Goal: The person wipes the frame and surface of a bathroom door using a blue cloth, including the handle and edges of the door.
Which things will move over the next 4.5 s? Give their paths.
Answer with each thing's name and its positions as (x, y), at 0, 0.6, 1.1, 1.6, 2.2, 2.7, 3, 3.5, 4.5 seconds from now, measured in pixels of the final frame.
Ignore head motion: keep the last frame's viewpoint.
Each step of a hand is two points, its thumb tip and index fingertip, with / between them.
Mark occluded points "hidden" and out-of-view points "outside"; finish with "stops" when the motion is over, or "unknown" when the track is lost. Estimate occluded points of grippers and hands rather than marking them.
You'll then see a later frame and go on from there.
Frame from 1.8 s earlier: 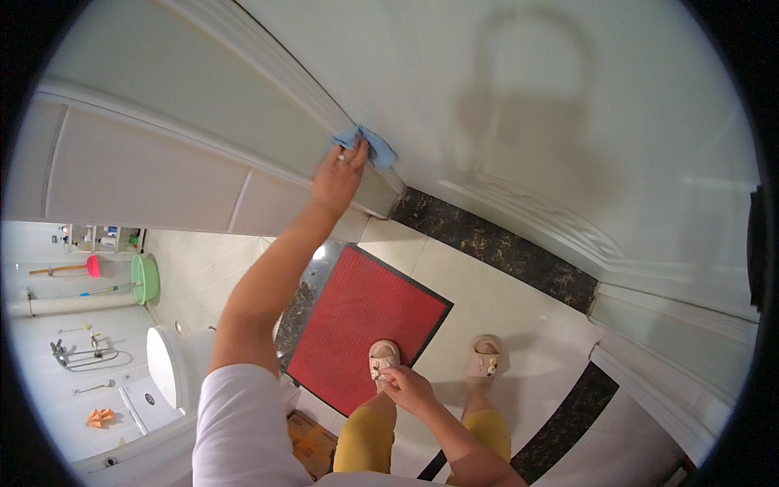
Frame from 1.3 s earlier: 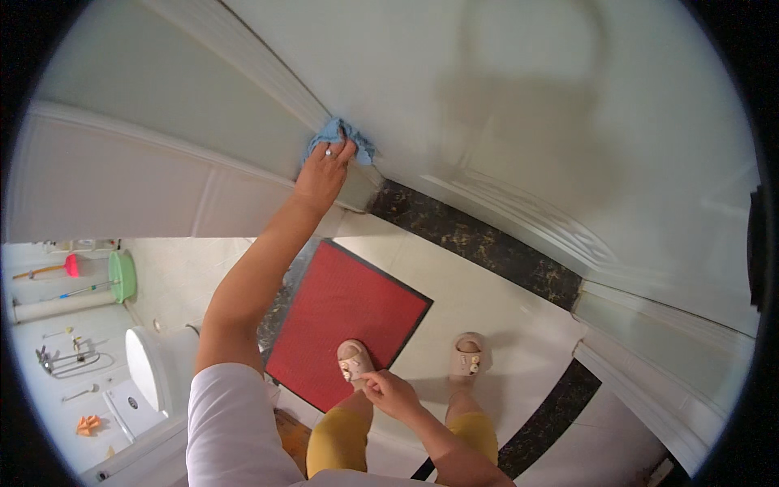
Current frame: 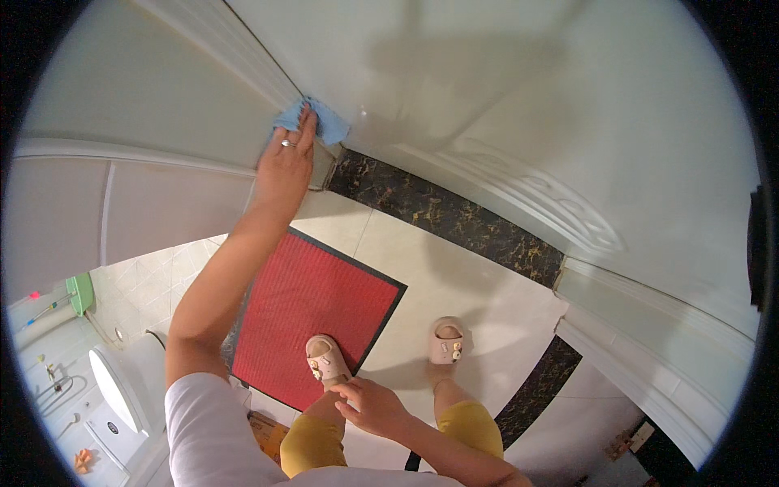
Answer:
blue cloth: (313, 119) (336, 150) (332, 175) (297, 138) (240, 58) (326, 160) (335, 168) (318, 167) (309, 110)
left hand: (301, 156)/(306, 130) (336, 177)/(340, 160) (329, 184)/(327, 179) (273, 143)/(276, 132) (231, 136)/(224, 98) (318, 187)/(319, 164) (325, 193)/(326, 172) (310, 204)/(310, 186) (302, 129)/(300, 124)

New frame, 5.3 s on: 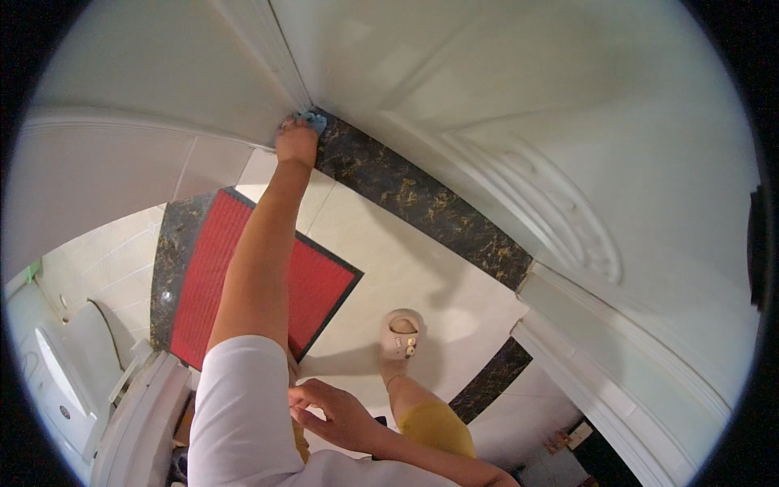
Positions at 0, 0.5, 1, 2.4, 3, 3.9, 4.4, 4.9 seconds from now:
blue cloth: (312, 121) (293, 76) hidden outside outside hidden (151, 60) hidden
left hand: (305, 140)/(302, 128) (272, 91)/(274, 73) unknown
right hand: (294, 411)/(284, 389) (285, 408)/(288, 398) (279, 389)/(273, 377) (276, 387)/(270, 377) (280, 382)/(272, 371) (277, 382)/(270, 371) (286, 383)/(277, 373) (292, 380)/(283, 369)

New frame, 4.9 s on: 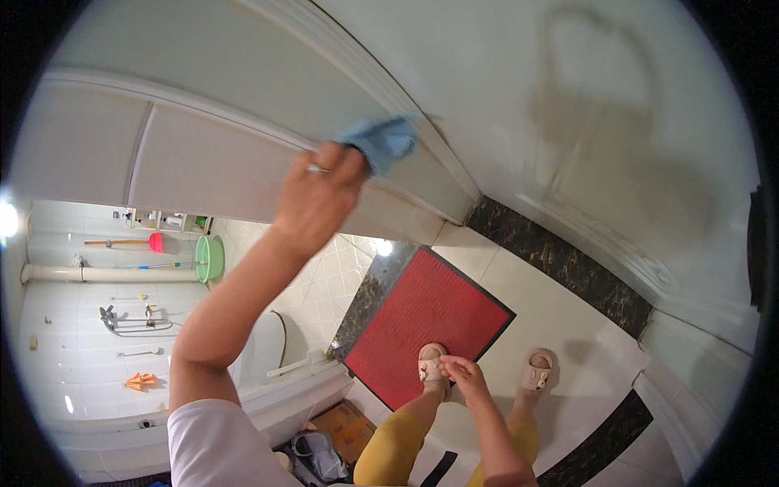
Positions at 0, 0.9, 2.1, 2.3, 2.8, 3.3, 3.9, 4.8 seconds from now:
blue cloth: (380, 142) (260, 25) (334, 53) (410, 123) (362, 98) (445, 172) (449, 174) (459, 213)
left hand: (347, 184)/(347, 178) (227, 113)/(225, 74) (321, 83)/(338, 53) (402, 152)/(404, 139) (366, 127)/(371, 105) (445, 196)/(446, 184) (446, 202)/(447, 187) (455, 235)/(455, 224)

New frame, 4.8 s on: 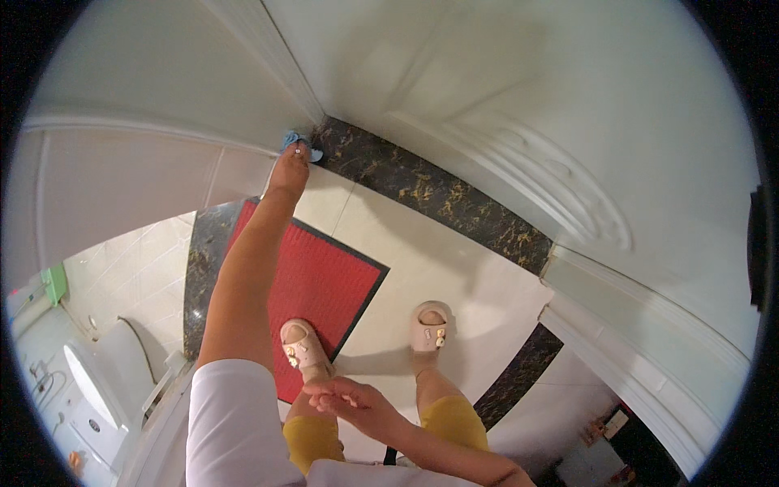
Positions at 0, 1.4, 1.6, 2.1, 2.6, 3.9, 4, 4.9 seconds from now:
blue cloth: (299, 145) (45, 125) hidden hidden hidden hidden hidden hidden
left hand: (296, 175)/(295, 161) (38, 196)/(58, 118) unknown
right hand: (323, 402)/(306, 390) (412, 465)/(401, 453) outside unknown

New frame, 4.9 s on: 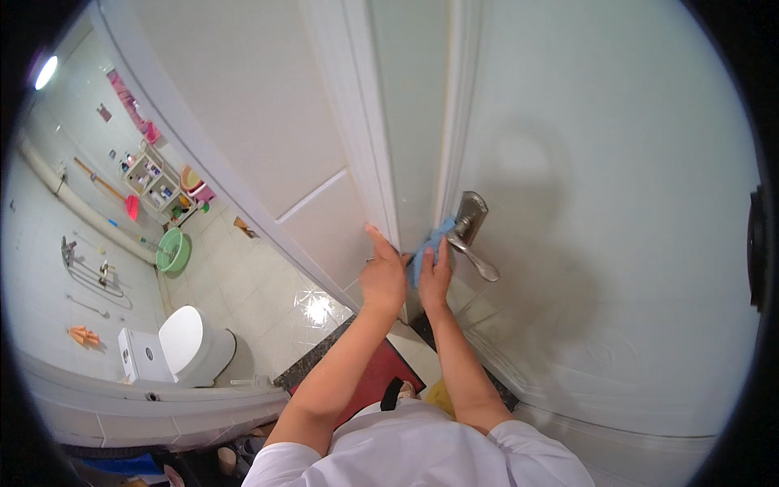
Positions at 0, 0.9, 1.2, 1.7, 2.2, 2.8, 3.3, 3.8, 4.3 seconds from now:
blue cloth: (430, 246) (430, 313) (439, 323) (452, 238) (446, 222) (458, 240) (468, 214) (466, 250) (431, 175)
left hand: (405, 260)/(366, 229) (429, 311)/(410, 277) (444, 320)/(444, 300) (472, 247)/(456, 227) (470, 246)/(458, 215) (462, 260)/(443, 248) (515, 230)/(478, 215) (494, 258)/(492, 256) (429, 213)/(431, 182)
right hand: (430, 249)/(442, 233) (434, 298)/(442, 284) (453, 308)/(450, 295) (494, 271)/(487, 251) (485, 263)/(489, 237) (490, 274)/(491, 251) (509, 310)/(504, 299) (513, 307)/(511, 296) (475, 261)/(471, 246)

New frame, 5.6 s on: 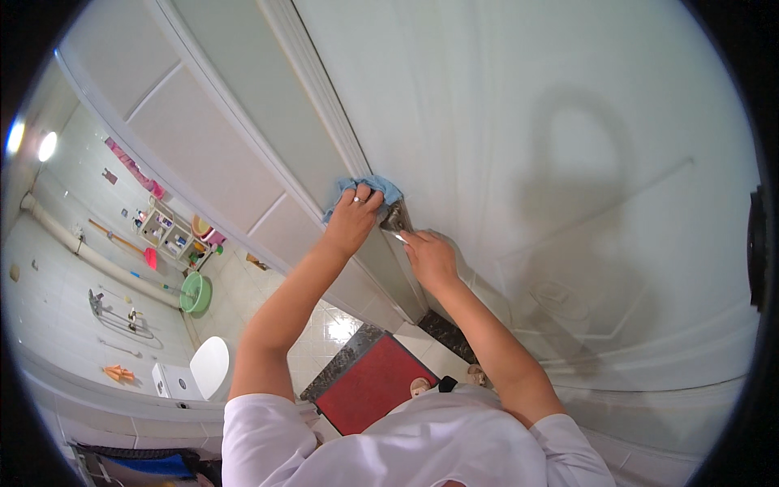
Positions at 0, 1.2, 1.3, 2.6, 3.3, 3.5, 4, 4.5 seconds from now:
blue cloth: (368, 194) (382, 216) (379, 221) (378, 240) (378, 219) (377, 221) (365, 198) (373, 205)
left hand: (367, 217)/(365, 211) (378, 239)/(377, 235) (374, 244)/(375, 240) (341, 209)/(304, 194) stops
right hand: (408, 247)/(404, 235) (416, 249)/(412, 239) (415, 258)/(411, 247) (381, 247)/(387, 235) (361, 238)/(376, 219) (356, 232)/(378, 218) (346, 211)/(371, 195) (348, 211)/(371, 202)

